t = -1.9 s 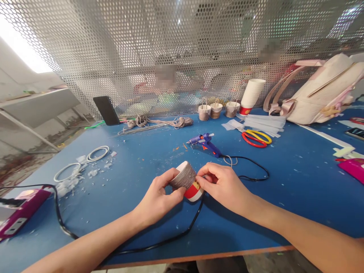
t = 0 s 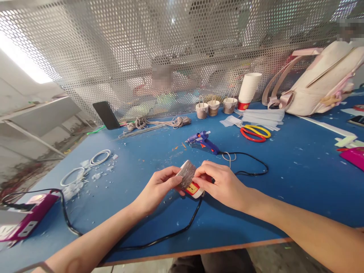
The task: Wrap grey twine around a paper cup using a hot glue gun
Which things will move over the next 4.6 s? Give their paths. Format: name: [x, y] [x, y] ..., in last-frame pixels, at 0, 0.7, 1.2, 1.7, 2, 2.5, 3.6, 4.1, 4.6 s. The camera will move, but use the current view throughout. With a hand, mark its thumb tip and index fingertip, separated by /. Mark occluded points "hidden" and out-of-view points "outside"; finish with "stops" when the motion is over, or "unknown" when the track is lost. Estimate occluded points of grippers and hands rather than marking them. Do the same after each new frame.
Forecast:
twine-wrapped red paper cup: [190, 179] [190, 180] [189, 177] [186, 173] [187, 175] [186, 176] [186, 180] [185, 177] [184, 169]
left hand: [182, 178]/[186, 181] [183, 181]/[185, 187] [188, 189]/[183, 187] [186, 185]/[183, 186] [188, 185]/[183, 188] [188, 187]/[183, 192] [187, 184]/[177, 191] [186, 182]/[181, 188] [185, 183]/[186, 177]
right hand: [196, 178]/[197, 183] [195, 179]/[198, 182] [197, 174]/[200, 180] [198, 180]/[197, 184] [197, 178]/[200, 185] [196, 179]/[200, 186] [196, 177]/[200, 183] [197, 179]/[197, 183] [194, 200]/[193, 202]

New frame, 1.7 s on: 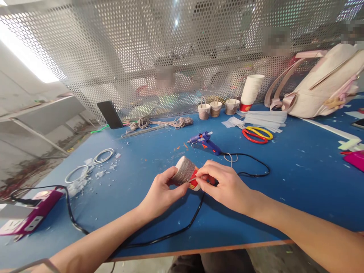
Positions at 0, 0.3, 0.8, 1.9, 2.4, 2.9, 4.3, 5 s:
twine-wrapped red paper cup: [188, 173] [188, 174] [188, 176] [188, 179] [186, 176] [186, 169] [173, 161] [173, 159]
blue hot glue gun: [204, 140] [204, 140] [204, 140] [204, 140] [204, 140] [204, 140] [208, 155] [206, 169]
grey twine strand: [230, 158] [230, 158] [230, 158] [231, 158] [231, 158] [230, 160] [180, 200] [180, 200]
left hand: [188, 185]/[185, 185] [190, 184]/[184, 187] [190, 186]/[185, 191] [189, 184]/[179, 190] [188, 182]/[182, 187] [187, 182]/[188, 177] [175, 171]/[178, 166] [175, 169]/[178, 166]
right hand: [200, 179]/[199, 183] [198, 177]/[201, 184] [198, 179]/[202, 185] [197, 177]/[201, 183] [198, 179]/[199, 183] [196, 198]/[195, 201] [201, 161]/[204, 162] [198, 174]/[203, 175]

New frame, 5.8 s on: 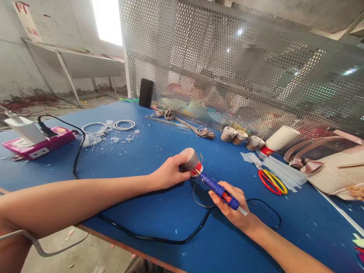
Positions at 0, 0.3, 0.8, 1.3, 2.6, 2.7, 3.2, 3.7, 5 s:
blue hot glue gun: [219, 191] [222, 190] [227, 190] [225, 195] [233, 185] [233, 185] [231, 189] [232, 187] [224, 194]
left hand: [191, 173]/[194, 172] [192, 174]/[197, 172] [188, 176]/[198, 173] [188, 177]/[198, 175] [189, 178]/[196, 175] [189, 178]/[196, 175] [185, 179]/[195, 176] [186, 179]/[196, 177] [192, 180]/[199, 176]
right hand: [212, 193]/[215, 194] [215, 192]/[217, 195] [218, 192]/[224, 201] [217, 197]/[220, 201] [222, 193]/[221, 191] [224, 190]/[223, 190] [222, 192]/[226, 202] [222, 190]/[227, 204] [214, 197]/[224, 207]

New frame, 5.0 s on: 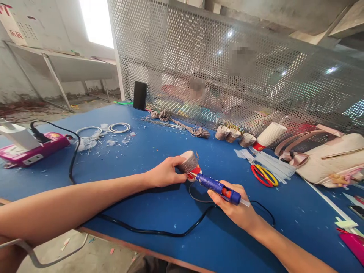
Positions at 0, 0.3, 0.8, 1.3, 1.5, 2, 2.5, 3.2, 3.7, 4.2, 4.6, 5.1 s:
twine-wrapped red paper cup: [191, 165] [188, 163] [188, 162] [194, 166] [194, 168] [194, 175] [195, 177] [195, 180] stops
blue hot glue gun: [218, 188] [229, 182] [217, 161] stops
grey twine strand: [202, 202] [202, 202] [202, 202] [202, 202] [200, 200] [207, 198] [208, 198] [209, 199] [210, 199] [210, 200] [212, 201] [213, 202]
left hand: [188, 177]/[195, 173] [187, 174]/[193, 169] [186, 172]/[190, 169] [193, 177]/[196, 173] [196, 181]/[197, 180] [197, 187]/[190, 186] stops
right hand: [209, 191]/[219, 201] [220, 185]/[220, 191] [214, 161]/[215, 166] [225, 175]/[225, 174] [200, 182]/[200, 184] [202, 182]/[203, 187] [202, 184]/[204, 188] [204, 182]/[205, 186] stops

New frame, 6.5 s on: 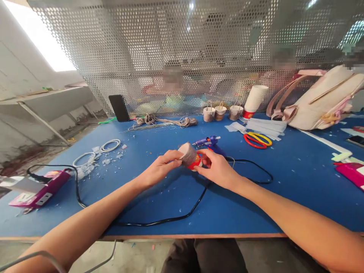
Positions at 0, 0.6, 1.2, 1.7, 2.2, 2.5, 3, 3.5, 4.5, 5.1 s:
twine-wrapped red paper cup: [191, 157] [189, 159] [189, 160] [189, 162] [183, 156] [180, 152] [184, 156] [181, 155] [182, 157] [183, 158]
blue hot glue gun: [209, 143] [209, 143] [209, 143] [209, 143] [209, 143] [209, 143] [207, 142] [221, 156] [211, 172] [212, 173]
grey twine strand: [231, 161] [235, 166] [237, 166] [237, 166] [240, 167] [213, 176] stops
left hand: [182, 163]/[187, 164] [187, 168]/[187, 166] [186, 167]/[186, 166] [187, 170]/[188, 166] [182, 164]/[179, 162] [178, 160]/[175, 158] [183, 165]/[181, 162] [182, 165]/[182, 160] [183, 166]/[181, 165] [182, 166]/[181, 165]
right hand: [195, 168]/[194, 157] [193, 169]/[191, 159] [196, 163]/[194, 166] [195, 164]/[194, 167] [196, 174]/[195, 174] [226, 144]/[221, 142] [206, 149]/[207, 149] [213, 163]/[219, 165] [206, 176]/[214, 180] [207, 177]/[215, 181]

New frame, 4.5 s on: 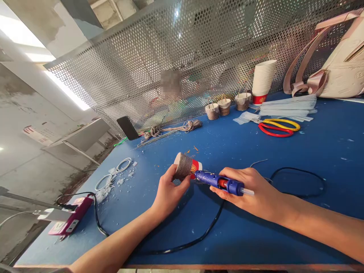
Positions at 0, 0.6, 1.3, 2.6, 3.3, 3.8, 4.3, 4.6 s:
blue hot glue gun: [220, 182] [221, 183] [221, 184] [226, 168] [223, 178] [231, 157] [219, 146] [216, 146]
right hand: [214, 187]/[226, 190] [216, 188]/[228, 190] [216, 189]/[227, 190] [218, 176]/[230, 184] [216, 185]/[230, 190] [223, 164]/[233, 178] [213, 151]/[218, 152] [219, 148]/[221, 145]

